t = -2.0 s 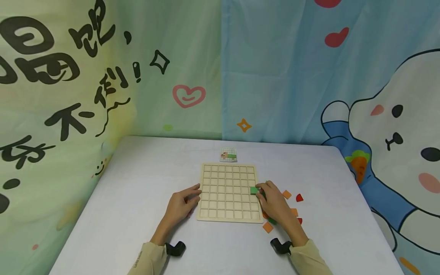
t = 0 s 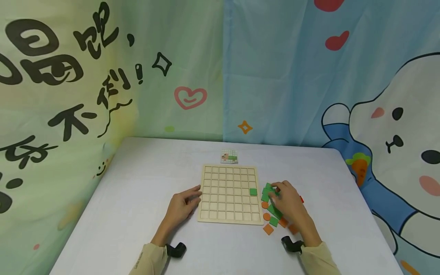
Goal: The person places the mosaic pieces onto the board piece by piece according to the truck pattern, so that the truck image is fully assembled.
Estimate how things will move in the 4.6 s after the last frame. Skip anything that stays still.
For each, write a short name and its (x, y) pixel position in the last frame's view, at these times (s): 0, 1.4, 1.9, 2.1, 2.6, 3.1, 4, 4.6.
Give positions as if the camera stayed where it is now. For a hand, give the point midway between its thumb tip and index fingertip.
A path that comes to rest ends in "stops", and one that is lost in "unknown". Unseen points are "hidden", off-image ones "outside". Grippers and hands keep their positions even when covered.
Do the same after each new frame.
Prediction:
green square mosaic tile: (275, 192) (276, 193) (276, 191) (276, 190) (269, 192) (261, 195) (254, 199) (254, 199)
right hand: (274, 188) (282, 193) (283, 191) (282, 190) (275, 191) (267, 193) (260, 198) (260, 197)

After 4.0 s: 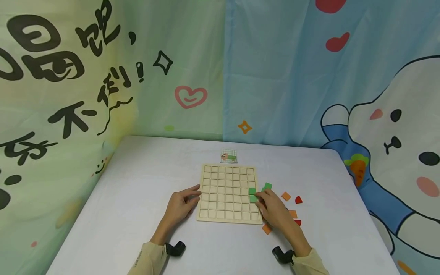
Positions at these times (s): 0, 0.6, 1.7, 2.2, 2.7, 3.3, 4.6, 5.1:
right hand: (259, 197) (259, 197) (273, 189) (276, 187) (274, 187) (274, 187) (275, 186) (268, 188)

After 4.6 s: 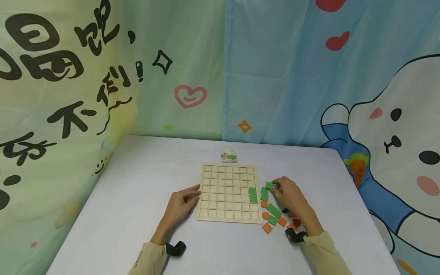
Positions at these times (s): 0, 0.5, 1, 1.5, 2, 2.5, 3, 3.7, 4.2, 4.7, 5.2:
green square mosaic tile: (269, 185) (262, 188) (256, 189) (252, 190) (248, 190) stops
right hand: (275, 185) (268, 188) (262, 189) (258, 190) (254, 190) (251, 189) (251, 190) (251, 190) (255, 189) (268, 191) (275, 196)

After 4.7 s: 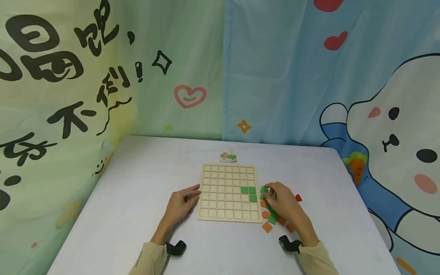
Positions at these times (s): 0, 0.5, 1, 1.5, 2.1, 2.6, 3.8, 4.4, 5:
green square mosaic tile: hidden (276, 212) (276, 212) (277, 212) (278, 208) (278, 208) (277, 207) (277, 203) (268, 200)
right hand: (267, 190) (274, 196) (282, 207) (282, 211) (284, 209) (283, 209) (283, 208) (282, 203) (273, 200)

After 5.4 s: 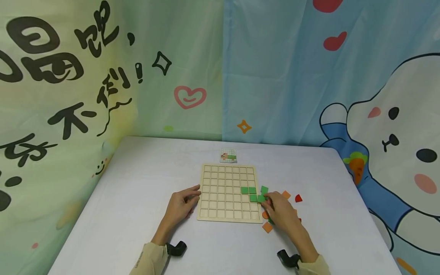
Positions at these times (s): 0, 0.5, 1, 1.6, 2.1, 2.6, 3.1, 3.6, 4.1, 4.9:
green square mosaic tile: (261, 199) (254, 197) (248, 197) stops
right hand: (267, 198) (260, 197) (254, 197) (251, 197) (250, 196) (251, 196) (251, 196) (264, 192) (272, 190) (270, 189)

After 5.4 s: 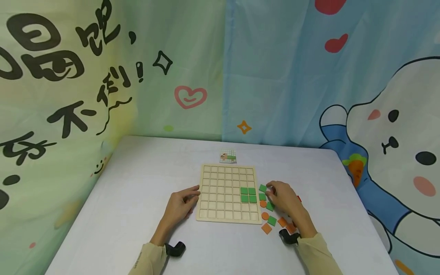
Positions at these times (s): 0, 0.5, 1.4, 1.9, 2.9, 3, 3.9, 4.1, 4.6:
green square mosaic tile: (263, 188) (263, 187) (263, 187) (263, 187) (258, 188) (257, 188) (246, 190) (244, 189) (242, 190)
right hand: (270, 188) (270, 187) (269, 187) (269, 187) (264, 188) (263, 189) (252, 190) (250, 189) (247, 190)

